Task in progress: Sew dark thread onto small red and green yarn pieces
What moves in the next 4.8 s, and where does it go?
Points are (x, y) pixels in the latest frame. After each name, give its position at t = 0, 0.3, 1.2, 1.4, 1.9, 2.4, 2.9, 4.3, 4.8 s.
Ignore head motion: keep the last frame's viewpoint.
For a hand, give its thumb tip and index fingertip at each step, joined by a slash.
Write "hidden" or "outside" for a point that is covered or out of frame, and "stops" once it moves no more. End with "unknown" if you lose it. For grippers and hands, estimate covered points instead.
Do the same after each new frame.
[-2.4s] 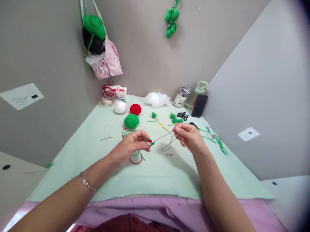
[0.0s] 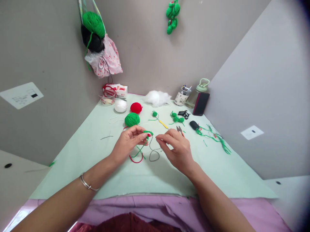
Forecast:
small red and green crochet piece: (148, 135) (148, 135) (151, 138) (152, 139) (151, 138) (150, 136) (150, 138) (147, 138) (139, 132)
left hand: (148, 133)/(146, 134) (148, 133)/(146, 133) (150, 136)/(152, 138) (151, 137)/(153, 139) (150, 136)/(151, 136) (149, 135)/(151, 135) (150, 136)/(152, 139) (153, 139)/(148, 140) (142, 134)/(139, 133)
right hand: (160, 139)/(156, 140) (161, 140)/(157, 142) (160, 139)/(157, 141) (158, 140)/(156, 141) (157, 138)/(156, 140) (158, 139)/(152, 137) (160, 139)/(154, 138) (155, 141)/(148, 141) unknown

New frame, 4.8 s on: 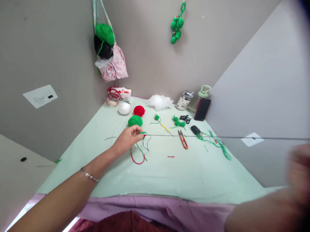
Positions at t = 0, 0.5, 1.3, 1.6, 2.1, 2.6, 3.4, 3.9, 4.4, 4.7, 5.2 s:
small red and green crochet piece: (143, 134) (145, 135) (150, 138) (149, 136) (150, 138) (150, 138) (150, 136) (156, 145) (148, 138) (151, 140) (151, 141)
needle with dark thread: (161, 157) (171, 161) (160, 158) (163, 160) (158, 159) (158, 160) (155, 161) (160, 164) (183, 136) (173, 149) (167, 141)
left hand: (146, 136)/(142, 135) (148, 134)/(144, 134) (150, 137)/(147, 137) (150, 136)/(148, 136) (151, 137)/(147, 137) (151, 139)/(147, 138) (150, 138)/(149, 137) (156, 145)/(155, 144) (147, 136)/(147, 136) (151, 138)/(148, 138) (151, 139)/(148, 139)

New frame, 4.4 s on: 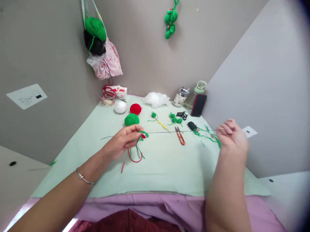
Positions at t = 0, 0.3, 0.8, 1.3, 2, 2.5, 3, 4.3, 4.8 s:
small red and green crochet piece: (144, 135) (147, 138) (148, 139) (146, 136) (150, 136) (148, 133) (148, 134) (150, 137) (151, 137)
needle with dark thread: (180, 132) (170, 146) (164, 138) (166, 138) (155, 146) (155, 144) (153, 142) (157, 144) (156, 145)
left hand: (144, 134)/(143, 134) (147, 136)/(145, 136) (147, 137)/(145, 137) (146, 134)/(143, 133) (150, 137)/(149, 137) (148, 135)/(145, 136) (148, 135)/(144, 136) (148, 138)/(148, 138) (149, 137)/(149, 137)
right hand: (230, 117)/(232, 124) (188, 121)/(184, 117) (170, 126)/(170, 129) (167, 130)/(167, 121) (153, 135)/(152, 139) (160, 134)/(157, 136) (159, 136)/(155, 139) (156, 139)/(158, 141) (154, 139)/(157, 142)

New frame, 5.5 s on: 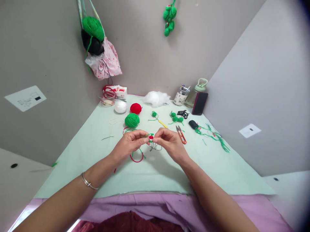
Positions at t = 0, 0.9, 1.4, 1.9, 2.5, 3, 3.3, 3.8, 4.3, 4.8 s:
small red and green crochet piece: (151, 137) (146, 137) (142, 133) (141, 127) (141, 126) (144, 130) (149, 137) (145, 132) stops
needle with dark thread: (155, 146) (150, 146) (159, 150) (174, 158) (147, 148) (156, 161) (156, 162) (157, 160) stops
left hand: (149, 138)/(151, 137) (149, 141)/(149, 140) (142, 135)/(141, 134) (140, 128)/(137, 128) (140, 129)/(136, 129) (142, 130)/(141, 131) (148, 136)/(147, 136) (145, 133)/(143, 133) (147, 133)/(144, 132) (147, 135)/(144, 134)
right hand: (153, 139)/(156, 141) (150, 139)/(148, 140) unknown

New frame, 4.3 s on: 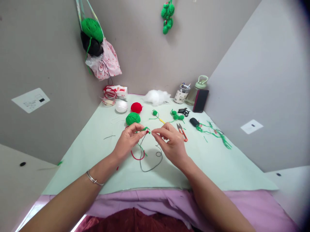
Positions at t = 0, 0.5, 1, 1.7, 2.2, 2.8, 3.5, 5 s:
small red and green crochet piece: (147, 131) (146, 131) (148, 132) (152, 138) (143, 130) (150, 136) stops
needle with dark thread: (156, 157) (156, 157) (156, 157) (152, 158) (177, 125) (153, 142) (160, 136) (157, 136)
left hand: (147, 131)/(145, 131) (148, 133)/(145, 132) (146, 136)/(147, 135) (153, 139)/(152, 139) (143, 130)/(144, 130) (148, 134)/(149, 134) stops
right hand: (155, 133)/(152, 134) (155, 134)/(152, 137) (152, 135)/(152, 138) (154, 132)/(155, 135) (226, 109)/(225, 119) (153, 134)/(151, 136) (163, 128)/(162, 130) (159, 129)/(160, 131)

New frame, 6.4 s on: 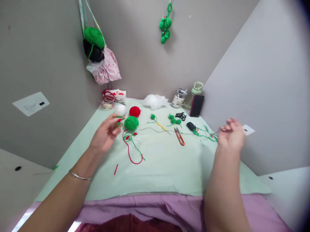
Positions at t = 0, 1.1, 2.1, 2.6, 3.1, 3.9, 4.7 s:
small red and green crochet piece: (121, 121) (148, 138) (143, 137) (140, 135) (104, 112) (136, 127) (143, 134)
needle with dark thread: (170, 131) (148, 145) (148, 145) (146, 151) (160, 141) (160, 144) (146, 143)
left hand: (119, 120)/(119, 119) (146, 135)/(146, 138) (144, 140)/(146, 137) (138, 137)/(139, 133) (107, 114)/(105, 113) (136, 129)/(134, 128) (144, 136)/(142, 137)
right hand: (227, 119)/(230, 119) (149, 139)/(148, 138) (148, 139)/(147, 140) (148, 156)/(150, 159) (219, 115)/(221, 110) (185, 122)/(181, 122) (152, 140)/(148, 139)

